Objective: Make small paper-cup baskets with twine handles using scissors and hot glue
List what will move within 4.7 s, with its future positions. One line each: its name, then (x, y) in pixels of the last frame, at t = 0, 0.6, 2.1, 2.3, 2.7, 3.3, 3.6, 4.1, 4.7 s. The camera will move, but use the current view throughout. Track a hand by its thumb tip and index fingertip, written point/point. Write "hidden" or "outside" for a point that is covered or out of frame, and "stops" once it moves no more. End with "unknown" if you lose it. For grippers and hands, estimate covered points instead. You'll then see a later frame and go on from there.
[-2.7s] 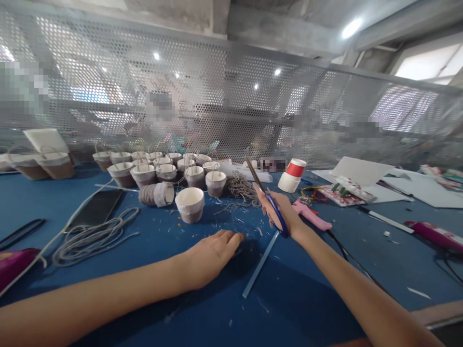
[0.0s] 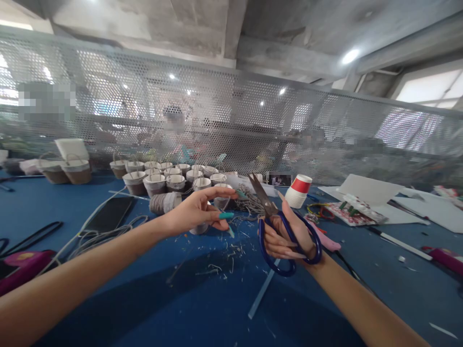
blue-handled scissors: (276, 222) (281, 239) (267, 242) (266, 241) stops
left hand: (227, 216)/(235, 193) (221, 208)/(228, 188) (215, 217)/(244, 203) (216, 217)/(244, 204) (219, 218)/(244, 205) (217, 223)/(249, 212) (217, 224)/(249, 213) (221, 219)/(247, 206) (226, 221)/(240, 186)
right hand: (280, 201)/(277, 236) (280, 210)/(281, 258) (265, 213)/(272, 258) (265, 213)/(276, 256) (266, 212)/(274, 256) (263, 213)/(270, 254) (264, 214)/(271, 255) (265, 212)/(269, 254) (265, 212)/(272, 251)

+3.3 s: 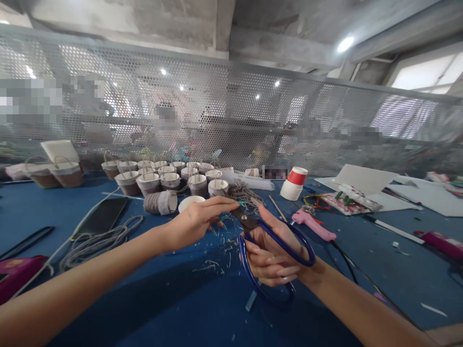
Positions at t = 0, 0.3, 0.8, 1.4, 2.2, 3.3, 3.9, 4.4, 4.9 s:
blue-handled scissors: (259, 234) (259, 234) (259, 232) (260, 231) (273, 217) (268, 232) (263, 235) stops
thin piece of twine: (190, 237) (190, 237) (189, 240) (189, 241) (196, 235) (195, 232) (197, 238) (200, 237) (198, 241)
left hand: (210, 220)/(241, 207) (210, 221)/(242, 207) (214, 215)/(239, 201) (219, 217)/(232, 181) (218, 205)/(224, 186) (215, 204)/(227, 182) (212, 213)/(236, 193) (218, 215)/(237, 191) (220, 216)/(239, 194)
right hand: (257, 207)/(262, 248) (257, 208)/(263, 249) (258, 206)/(261, 248) (259, 206)/(265, 245) (274, 193)/(276, 226) (268, 201)/(277, 247) (263, 204)/(266, 252) (267, 202)/(268, 256) (267, 202)/(269, 254)

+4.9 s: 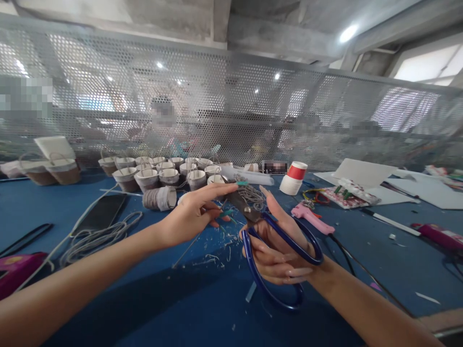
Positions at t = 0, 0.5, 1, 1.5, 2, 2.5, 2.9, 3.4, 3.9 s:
blue-handled scissors: (263, 231) (262, 229) (256, 229) (267, 212) (278, 199) (282, 195) (278, 187) (233, 232) (234, 231)
thin piece of twine: (198, 235) (199, 234) (197, 237) (205, 247) (230, 246) (214, 230) (224, 207) (214, 191) (215, 195)
left hand: (219, 211)/(238, 188) (220, 211)/(238, 190) (218, 194)/(221, 176) (235, 214)/(228, 207) (236, 234)/(241, 225) (228, 190)/(232, 187) (214, 163)/(219, 165) (211, 167)/(215, 170) (217, 175)/(215, 176)
right hand: (266, 196)/(269, 248) (262, 197)/(267, 243) (254, 200)/(256, 238) (268, 188)/(271, 220) (283, 181)/(282, 205) (284, 179)/(272, 206) (265, 187)/(269, 196) (234, 208)/(225, 249) (236, 210)/(224, 248)

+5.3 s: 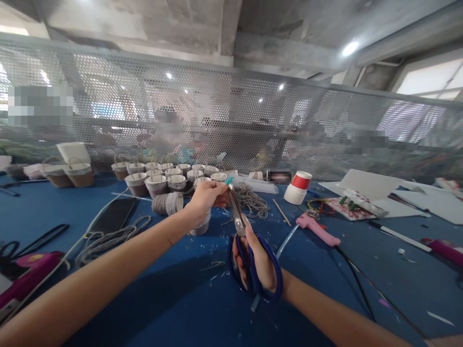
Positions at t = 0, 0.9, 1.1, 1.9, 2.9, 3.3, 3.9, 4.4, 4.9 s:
thin piece of twine: hidden (219, 228) (217, 231) (214, 244) (216, 248) (216, 252) (215, 240) stops
left hand: (230, 185)/(229, 192) (229, 182)/(228, 188) (227, 181)/(225, 190) (227, 184)/(224, 196) (230, 185)/(225, 198) (230, 187)/(226, 198) (231, 189)/(226, 201) stops

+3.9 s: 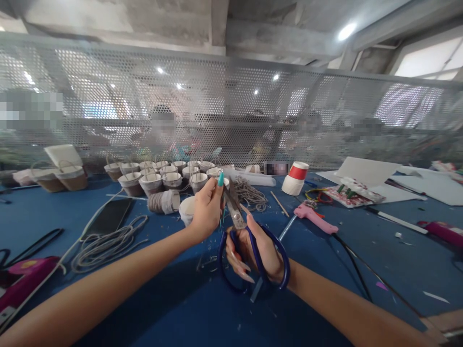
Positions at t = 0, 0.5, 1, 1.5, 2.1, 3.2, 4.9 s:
blue-handled scissors: (244, 234) (243, 233) (244, 232) (247, 230) (259, 212) (272, 198) (270, 206)
thin piece of twine: (209, 236) (211, 237) (211, 238) (212, 240) (213, 239) (232, 216) (241, 201)
left hand: (224, 183)/(220, 196) (225, 184)/(221, 197) (225, 184)/(221, 197) (228, 183)/(223, 196) (221, 182)/(220, 194) (224, 188)/(221, 196) (230, 201)/(229, 197)
right hand: (246, 210)/(234, 250) (244, 214)/(237, 250) (245, 213)/(234, 249) (250, 210)/(240, 244) (235, 213)/(246, 222) (248, 200)/(261, 204) (255, 198)/(257, 193)

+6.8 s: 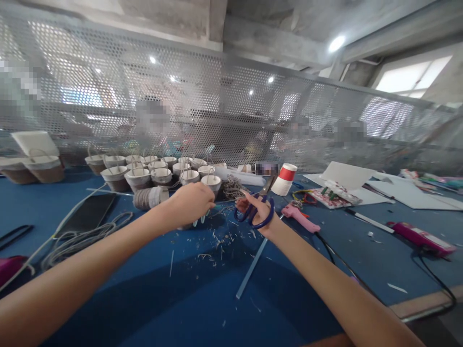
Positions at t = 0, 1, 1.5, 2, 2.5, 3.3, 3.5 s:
blue-handled scissors: (261, 200) (259, 212) (244, 210) hidden hidden hidden hidden
thin piece of twine: (225, 202) hidden hidden (228, 217) (237, 228) (231, 219) (231, 219)
left hand: (212, 203)/(206, 209) (201, 193)/(196, 203) (205, 199)/(200, 209) (219, 205)/(219, 221) (237, 226)/(230, 243) (225, 216)/(226, 226) (223, 215)/(221, 224)
right hand: (244, 192)/(245, 196) (260, 203)/(265, 208) (249, 197)/(259, 180) (237, 214)/(239, 217) (246, 231)/(249, 232) (245, 216)/(236, 227) (244, 216)/(236, 226)

